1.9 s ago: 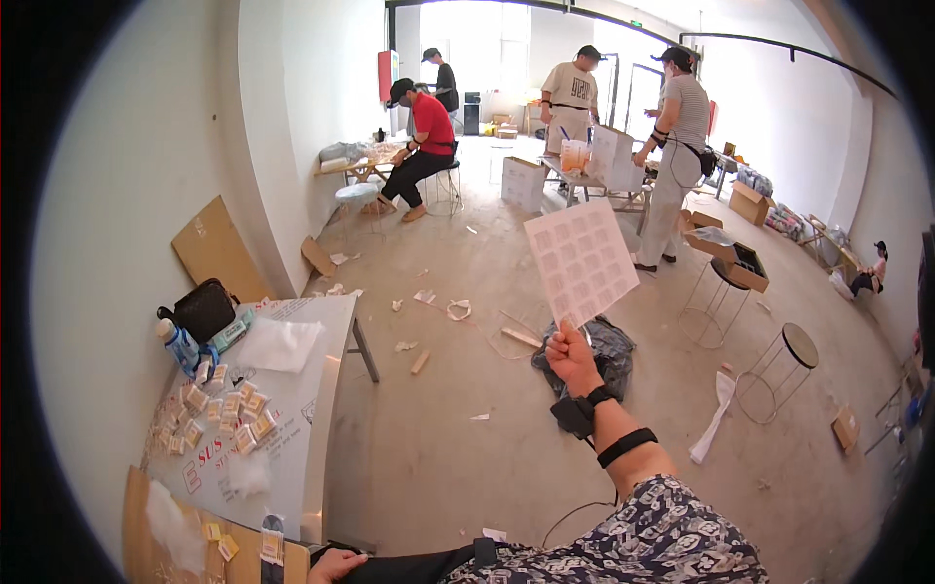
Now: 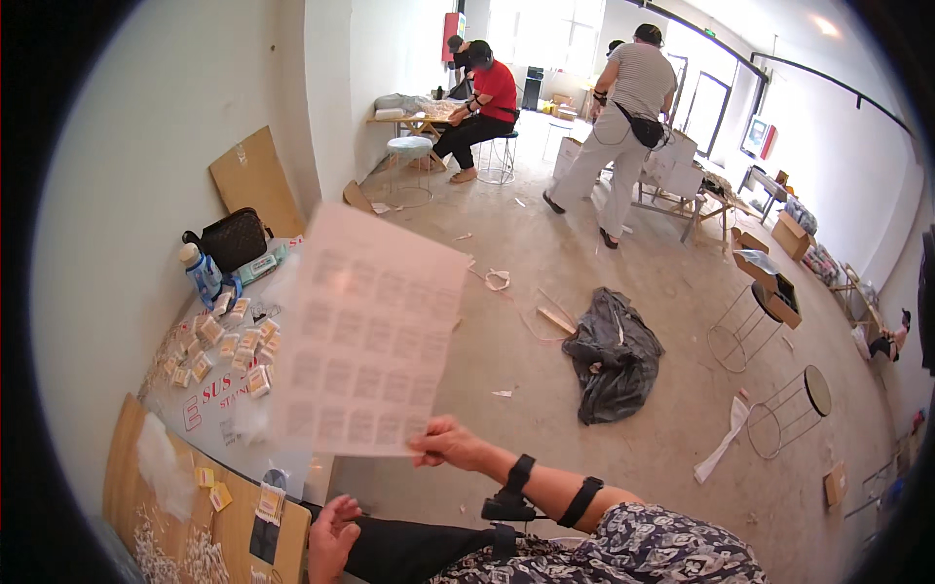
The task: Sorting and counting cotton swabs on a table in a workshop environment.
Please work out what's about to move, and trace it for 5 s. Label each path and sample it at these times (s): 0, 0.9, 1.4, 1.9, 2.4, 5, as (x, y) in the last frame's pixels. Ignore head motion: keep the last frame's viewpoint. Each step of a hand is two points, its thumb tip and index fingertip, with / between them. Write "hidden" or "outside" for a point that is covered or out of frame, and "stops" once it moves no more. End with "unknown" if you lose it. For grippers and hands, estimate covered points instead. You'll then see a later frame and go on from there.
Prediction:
white printed label sheet: (373, 333) outside hidden hidden hidden hidden
left hand: (353, 520)/(352, 505) (220, 580)/(223, 576) outside unknown
right hand: (410, 439)/(411, 447) (290, 579)/(301, 580) (325, 560)/(326, 562) (329, 539)/(329, 543) (331, 543)/(332, 546) (334, 551)/(346, 556)

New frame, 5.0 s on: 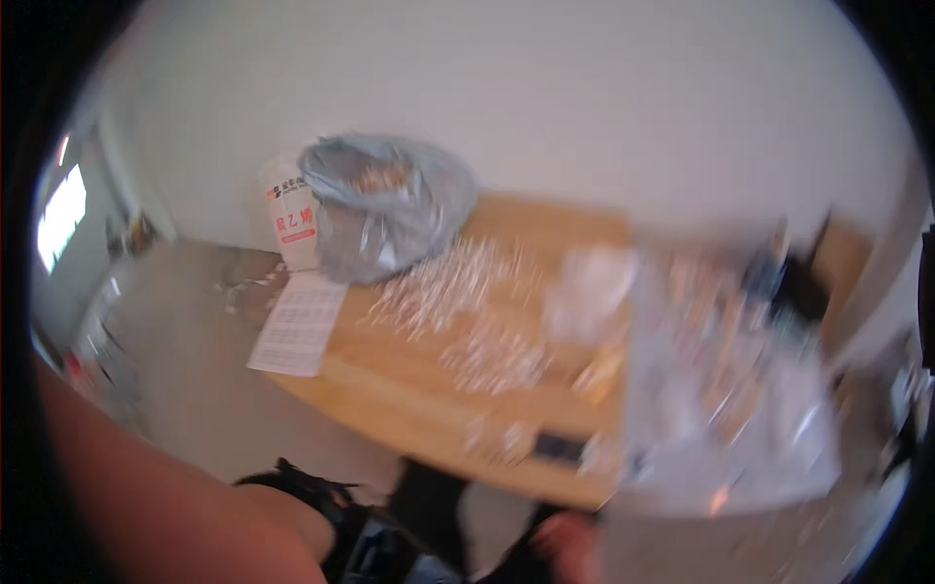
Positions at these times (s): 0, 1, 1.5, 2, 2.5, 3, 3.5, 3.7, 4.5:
left hand: (104, 264)/(86, 236) (495, 461)/(489, 409) (472, 416)/(477, 397) (492, 474)/(486, 423) stops
right hand: (557, 528)/(549, 537) (525, 471)/(527, 464) (527, 426)/(531, 409) (524, 454)/(525, 449) (518, 456)/(520, 451) (522, 454)/(523, 443) (518, 453)/(520, 445) (518, 453)/(519, 446) (519, 448)/(522, 438)

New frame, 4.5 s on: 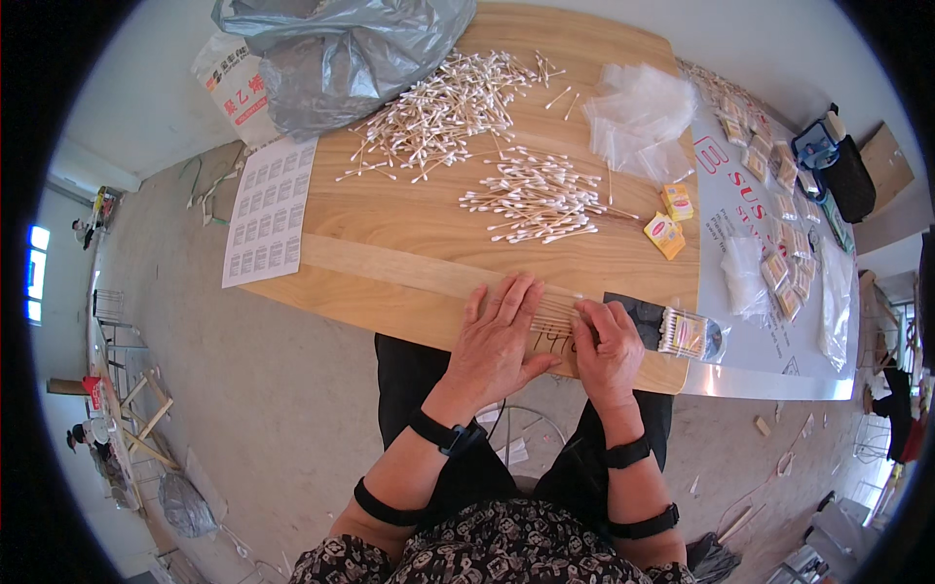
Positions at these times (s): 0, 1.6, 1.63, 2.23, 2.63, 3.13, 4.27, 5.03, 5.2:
left hand: (551, 359)/(537, 284) (549, 362)/(535, 281) (549, 360)/(534, 281) (534, 277)/(526, 241) (552, 344)/(551, 282) (554, 342)/(547, 280) (544, 280)/(540, 246) (541, 316)/(538, 265) (532, 280)/(520, 246)
right hand: (581, 322)/(586, 308) (579, 284)/(585, 281) (579, 287)/(584, 283) (609, 294)/(605, 269) (602, 281)/(604, 259) (569, 262)/(572, 256) (607, 300)/(606, 275) (566, 314)/(582, 279) (588, 293)/(598, 268)

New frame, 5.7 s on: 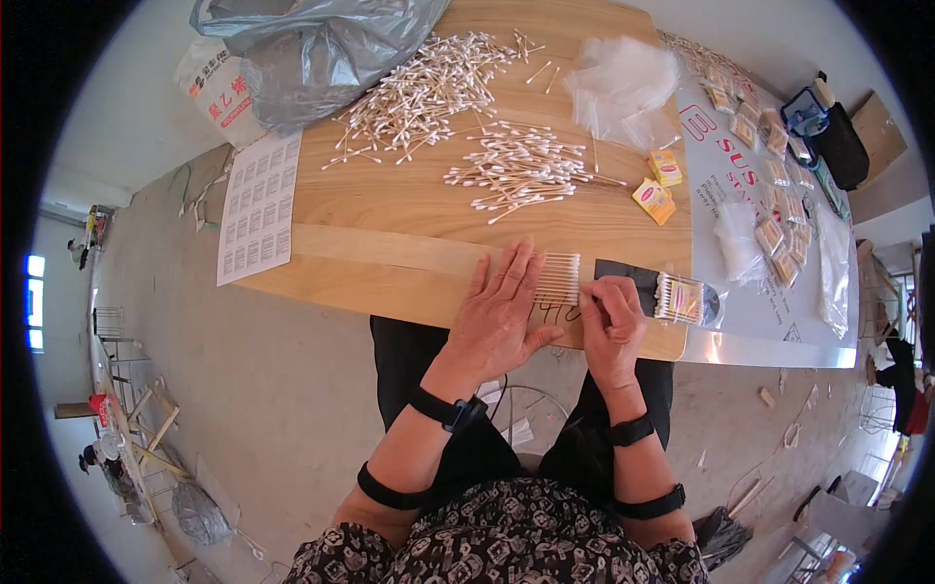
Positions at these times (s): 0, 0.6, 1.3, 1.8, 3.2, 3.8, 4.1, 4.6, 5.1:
right hand: (590, 297)/(591, 288) (578, 305)/(578, 299) (581, 300)/(582, 290) (561, 304)/(570, 280) (595, 251)/(599, 238) (565, 252)/(565, 242) (542, 241)/(543, 235) (581, 204)/(581, 204) (605, 256)/(618, 251)

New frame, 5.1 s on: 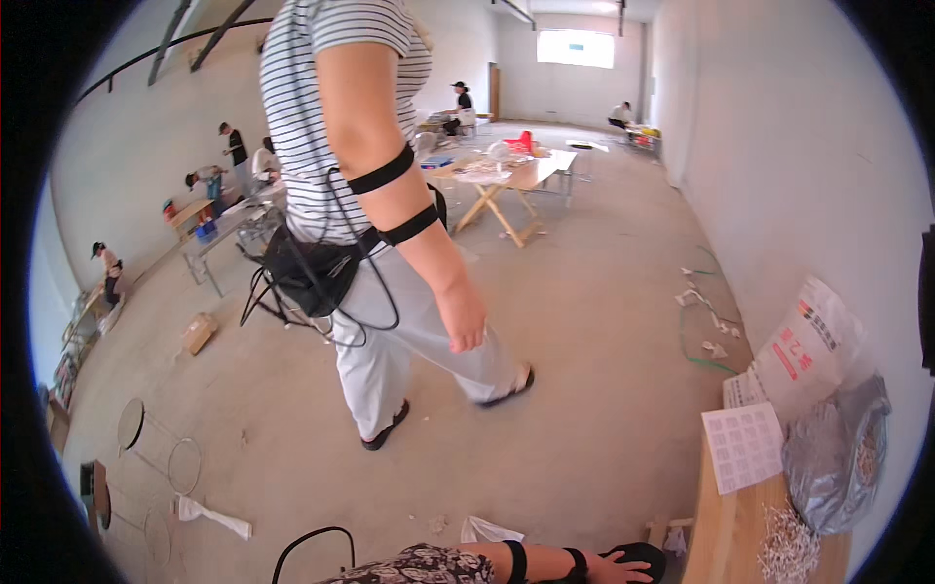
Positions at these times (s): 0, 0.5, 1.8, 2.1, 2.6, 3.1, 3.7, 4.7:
left hand: outside outside outside/(666, 562) outside/(665, 562) (633, 579)/(660, 560) (641, 578)/(661, 558) (636, 582)/(654, 569) (657, 574)/(660, 565)

